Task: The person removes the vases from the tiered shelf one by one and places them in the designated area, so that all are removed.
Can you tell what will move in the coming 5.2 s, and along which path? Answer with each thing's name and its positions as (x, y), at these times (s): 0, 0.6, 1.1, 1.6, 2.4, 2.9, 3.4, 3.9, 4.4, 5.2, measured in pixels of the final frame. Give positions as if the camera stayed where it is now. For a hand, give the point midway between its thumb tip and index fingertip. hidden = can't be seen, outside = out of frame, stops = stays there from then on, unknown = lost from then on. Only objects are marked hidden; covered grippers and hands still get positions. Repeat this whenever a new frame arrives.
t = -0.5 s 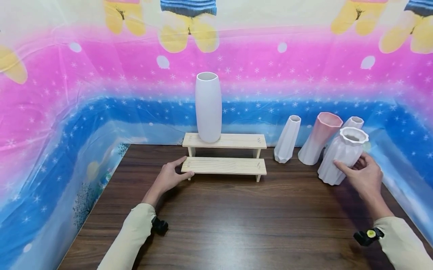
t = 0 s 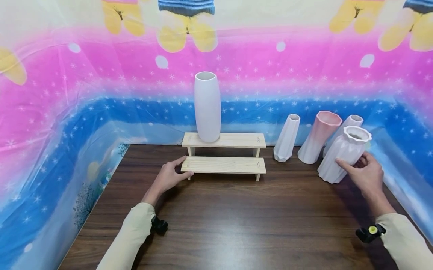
right hand: (335, 154) (337, 154) (346, 155) (344, 151) (313, 139) (292, 130) (272, 123) (247, 120) (228, 114) (208, 112)

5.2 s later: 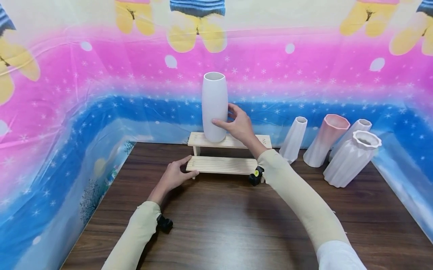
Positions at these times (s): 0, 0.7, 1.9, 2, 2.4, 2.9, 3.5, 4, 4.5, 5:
tall smooth white vase: (215, 108) (215, 108) (237, 112) (241, 113) (260, 117) (279, 128) (295, 140) (307, 146) (313, 151) (314, 154)
right hand: (215, 112) (213, 112) (233, 117) (237, 119) (255, 123) (272, 134) (286, 144) (298, 149) (303, 153) (305, 156)

